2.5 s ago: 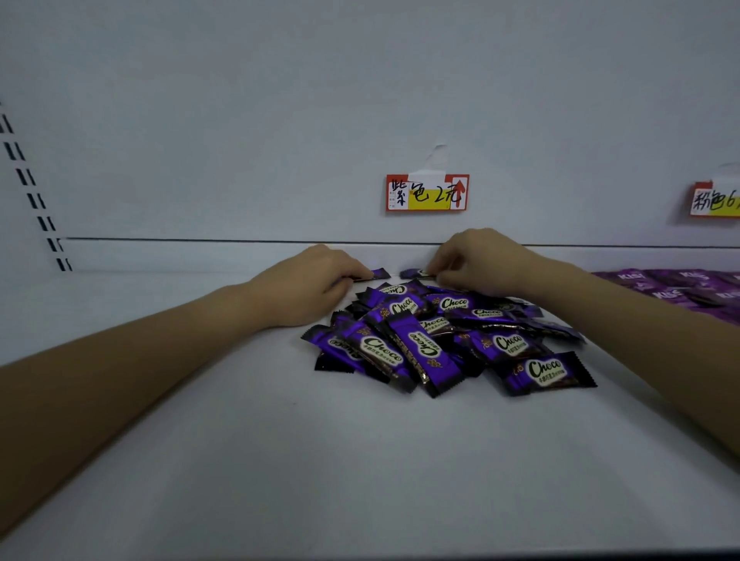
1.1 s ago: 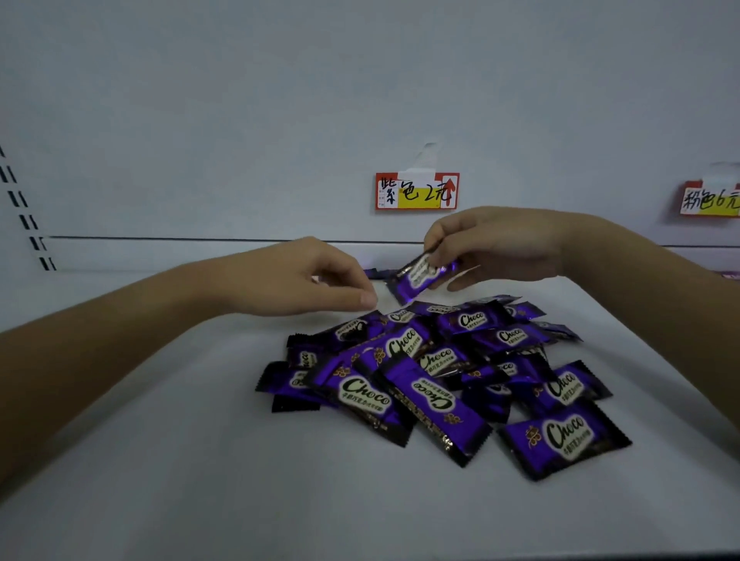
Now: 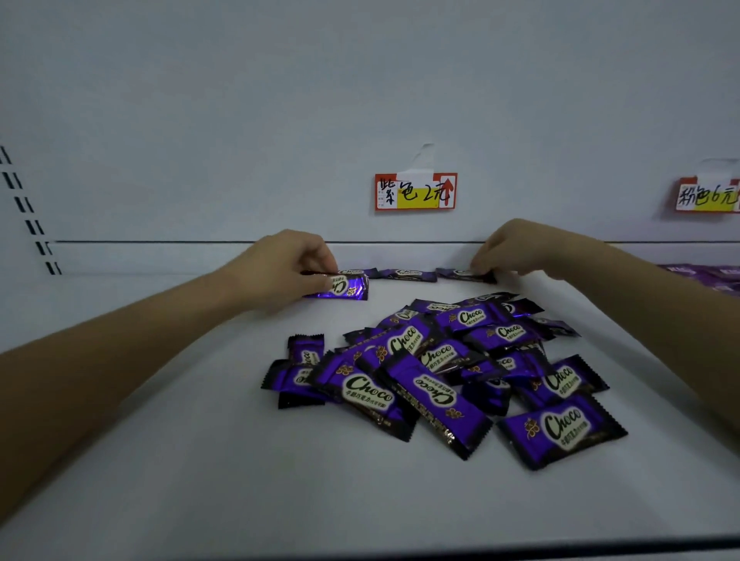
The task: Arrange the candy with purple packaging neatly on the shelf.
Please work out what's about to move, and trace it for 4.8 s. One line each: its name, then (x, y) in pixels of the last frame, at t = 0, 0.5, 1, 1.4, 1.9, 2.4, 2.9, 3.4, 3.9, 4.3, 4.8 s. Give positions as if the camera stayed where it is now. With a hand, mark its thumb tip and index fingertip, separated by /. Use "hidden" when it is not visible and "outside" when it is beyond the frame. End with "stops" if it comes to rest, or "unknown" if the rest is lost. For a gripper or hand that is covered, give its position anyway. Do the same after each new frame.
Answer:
purple Choco candy packet: (338, 286) (350, 288) (350, 287) (351, 286) (348, 285) hidden hidden hidden (354, 285) stops
purple Choco candy packet: (437, 307) (441, 301) (432, 269) (420, 286) (411, 288) stops
purple Choco candy packet: hidden hidden hidden hidden hidden (507, 320) (465, 291) (470, 261) (483, 287) (479, 286) hidden
purple Choco candy packet: hidden hidden hidden hidden hidden (452, 322) (427, 314) (378, 283) (349, 303) stops
left hand: (334, 285)/(335, 278) (347, 285)/(356, 285) (340, 286)/(356, 282) (339, 284)/(358, 281) (351, 285)/(369, 287) (410, 338)/(431, 338) (426, 332)/(414, 318) (374, 281)/(381, 277) (351, 300)/(353, 296) (348, 295)/(355, 291) (350, 292)/(358, 288)
right hand: (474, 276)/(478, 275) (428, 307)/(425, 305) (428, 257)/(428, 258) (426, 281)/(426, 283) (424, 273)/(426, 272) (495, 324)/(481, 317) (470, 303)/(466, 308) (486, 260)/(477, 259) (482, 292)/(477, 287) (456, 281)/(450, 282) (426, 285)/(414, 282)

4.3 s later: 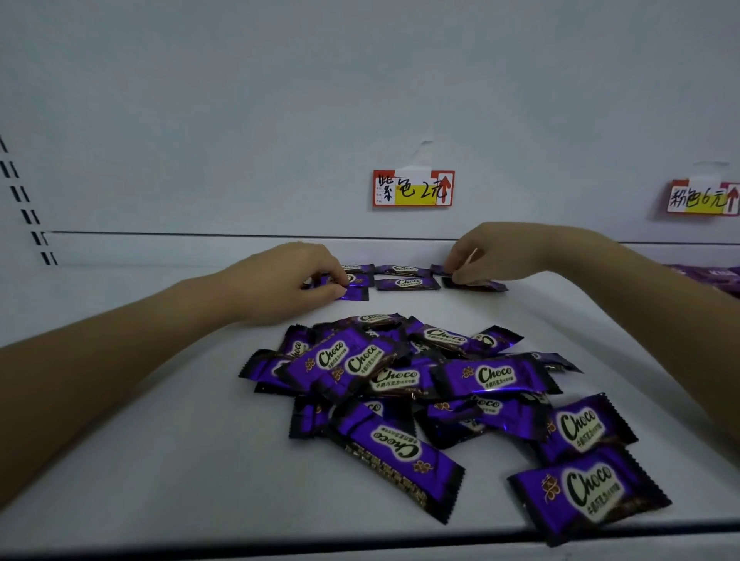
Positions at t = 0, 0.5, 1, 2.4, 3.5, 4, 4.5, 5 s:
purple Choco candy packet: hidden hidden hidden (329, 249) (478, 299) (477, 295) (471, 295) (471, 295)
left hand: (345, 290)/(352, 286) (347, 287)/(356, 283) (350, 288)/(364, 270) (331, 246)/(330, 240) (331, 297)/(336, 297) (324, 294)/(335, 283) (326, 301)/(340, 282) (330, 307)/(330, 303)
right hand: (451, 277)/(446, 279) (422, 281)/(411, 278) (426, 272)/(410, 256) (415, 287)/(405, 283) (481, 295)/(492, 293) (472, 304)/(471, 294) (414, 296)/(407, 290) (418, 294)/(411, 289)

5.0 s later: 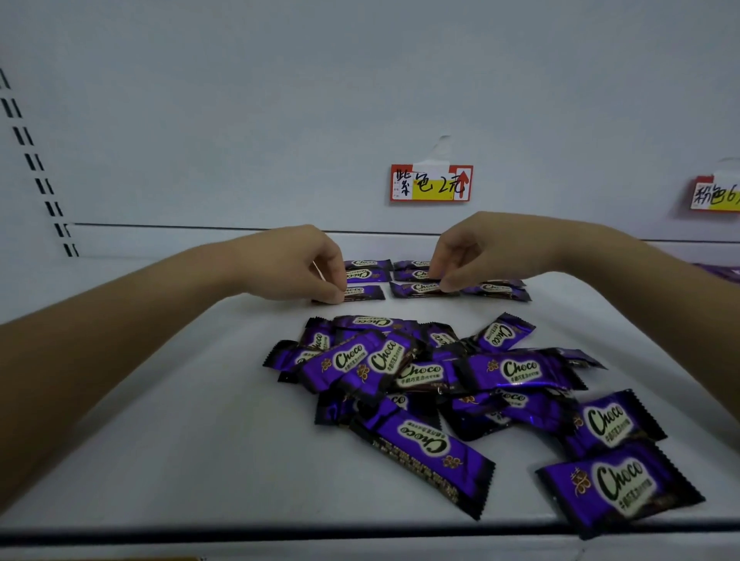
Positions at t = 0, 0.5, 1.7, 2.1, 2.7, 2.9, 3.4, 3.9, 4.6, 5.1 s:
purple Choco candy packet: (371, 323) (380, 326) (349, 303) (350, 300) (358, 305) stops
purple Choco candy packet: (441, 338) (439, 338) (450, 331) (434, 301) (431, 309) (434, 305) stops
purple Choco candy packet: (499, 334) (499, 334) (499, 334) (493, 322) (515, 312) (510, 305) stops
purple Choco candy packet: (318, 338) (318, 338) (318, 338) (318, 338) (318, 338) (318, 338) (318, 338) (318, 338) (318, 338) (306, 349)
left hand: (346, 301)/(347, 296) (385, 333)/(383, 331) (363, 308)/(349, 296) (370, 315)/(374, 311) (402, 285)/(419, 288) (416, 301)/(421, 311) (419, 294)/(432, 297) (359, 257)/(357, 273) (364, 308)/(373, 299) (311, 359)/(337, 331)
right hand: (435, 289)/(428, 284) (435, 344)/(416, 330) (466, 332)/(469, 328) (446, 301)/(444, 304) (511, 317)/(500, 310) (511, 317)/(502, 301) (481, 281)/(463, 278) (488, 264)/(466, 269) (398, 337)/(382, 325) (413, 352)/(408, 336)

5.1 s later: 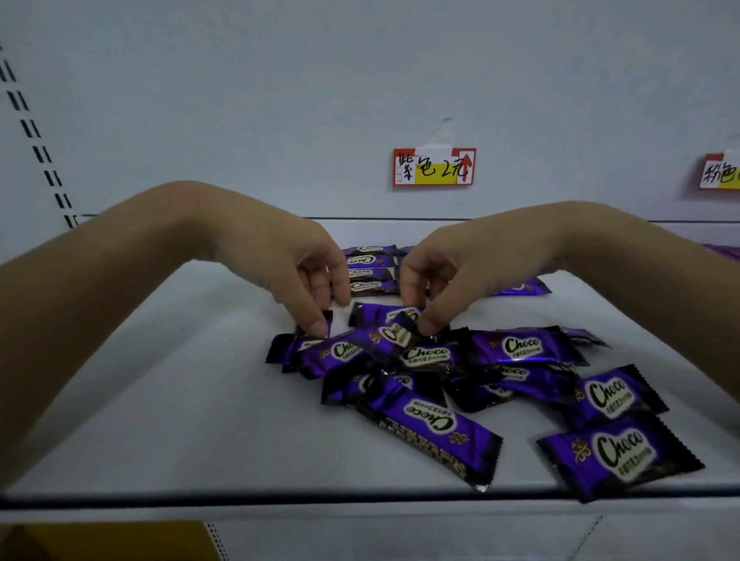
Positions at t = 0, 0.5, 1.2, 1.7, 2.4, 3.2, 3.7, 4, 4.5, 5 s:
purple Choco candy packet: (391, 316) (391, 316) (401, 301) (391, 317) (354, 301) hidden hidden hidden (358, 311) (365, 307)
purple Choco candy packet: hidden (504, 314) (501, 277) (476, 297) (436, 302) (438, 300) (439, 298) (441, 303) (450, 308) (463, 276)
purple Choco candy packet: (391, 335) (464, 311) (468, 267) (443, 284) (451, 277) (498, 259) (540, 309) stops
purple Choco candy packet: (312, 332) (298, 337) stops
left hand: (317, 341)/(343, 314) (325, 345)/(320, 329) (376, 310)/(382, 297) (397, 332)/(404, 309) (376, 294)/(349, 286) (415, 308)/(427, 295) (436, 287)/(443, 284) (431, 287)/(433, 291) (359, 314)/(374, 310) (375, 315)/(388, 311)
right hand: (417, 333)/(412, 317) (517, 311)/(500, 309) (504, 273)/(488, 271) (470, 280)/(465, 279) (459, 266)/(466, 262) (499, 256)/(487, 269) (484, 292)/(475, 284) (462, 304)/(452, 295) (448, 319)/(419, 297) (463, 278)/(434, 240)

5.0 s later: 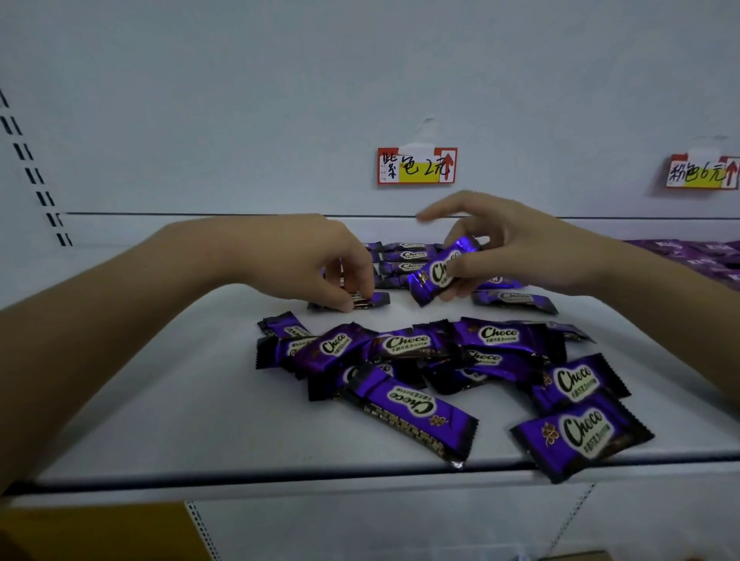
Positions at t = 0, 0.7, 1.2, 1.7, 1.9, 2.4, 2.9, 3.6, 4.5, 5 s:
purple Choco candy packet: (444, 271) (427, 298) (427, 298) (427, 298) (427, 298) (427, 298) (427, 298) (427, 298) (427, 298) hidden
purple Choco candy packet: (288, 329) (288, 329) (288, 329) (288, 329) (288, 329) (288, 329) (292, 330) (261, 339) (351, 320) (351, 320)
purple Choco candy packet: (333, 347) (333, 347) (333, 347) (333, 347) (333, 347) (333, 347) (334, 347) (372, 323) (359, 263) (430, 305)
left hand: (360, 309)/(373, 305) (370, 304)/(378, 300) (355, 274)/(359, 267) (351, 266)/(361, 262) unknown
right hand: (444, 272)/(416, 236) (458, 281)/(455, 269) (480, 280)/(467, 273) (472, 255)/(450, 253) (459, 256)/(427, 252) (445, 296)/(427, 295) (343, 344)/(322, 321) (393, 321)/(371, 315) (370, 275)/(357, 258) (469, 305)/(444, 297)

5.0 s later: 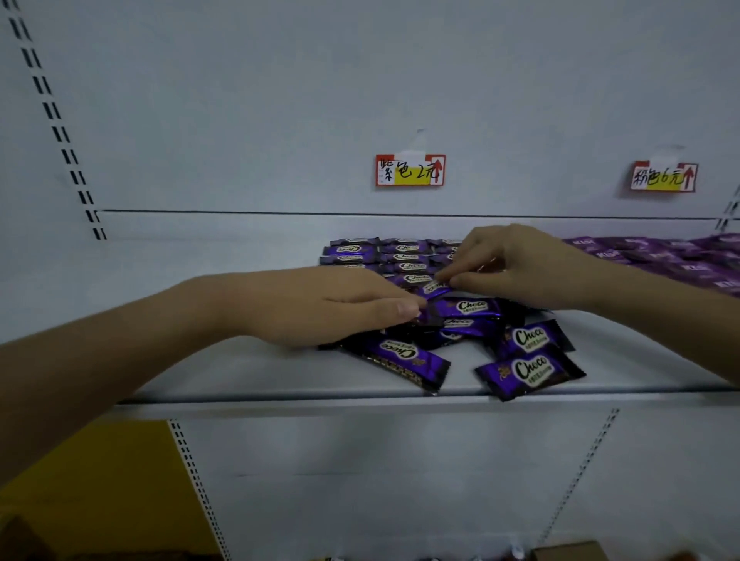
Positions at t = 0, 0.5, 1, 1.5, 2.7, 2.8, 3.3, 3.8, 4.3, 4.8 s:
purple Choco candy packet: (417, 285) (417, 291) (425, 289) (425, 267) (418, 293) (418, 293) hidden hidden hidden hidden
purple Choco candy packet: (527, 302) (527, 302) (526, 305) (516, 256) (466, 308) (462, 307) (463, 293) hidden hidden hidden
purple Choco candy packet: (398, 312) (398, 312) (398, 312) (398, 312) (399, 315) (400, 317) (352, 301) hidden hidden hidden
purple Choco candy packet: (399, 355) (399, 355) (399, 355) (399, 355) (399, 355) (399, 355) (399, 355) (407, 361) (340, 360) (149, 338)
purple Choco candy packet: (530, 371) (530, 371) (530, 371) (530, 371) (530, 371) (530, 371) (530, 371) (503, 377) (399, 398) (171, 374)
purple Choco candy packet: (531, 338) (531, 338) (531, 338) (531, 338) (531, 338) (531, 338) (531, 338) (514, 355) hidden hidden
purple Choco candy packet: (472, 307) (472, 307) (472, 307) (472, 307) (472, 307) (472, 307) (472, 307) (458, 330) (400, 355) hidden
purple Choco candy packet: (310, 320) (310, 320) (310, 320) (310, 320) (310, 320) (310, 320) (310, 320) (235, 322) (162, 324) (92, 326)
right hand: (451, 286)/(430, 280) (475, 301)/(464, 295) (498, 311)/(474, 302) (524, 269)/(516, 260) (469, 320)/(453, 312) (464, 318)/(454, 306) (458, 304)/(452, 292) (465, 380)/(431, 321) (370, 382)/(368, 349) (146, 353)/(186, 312)

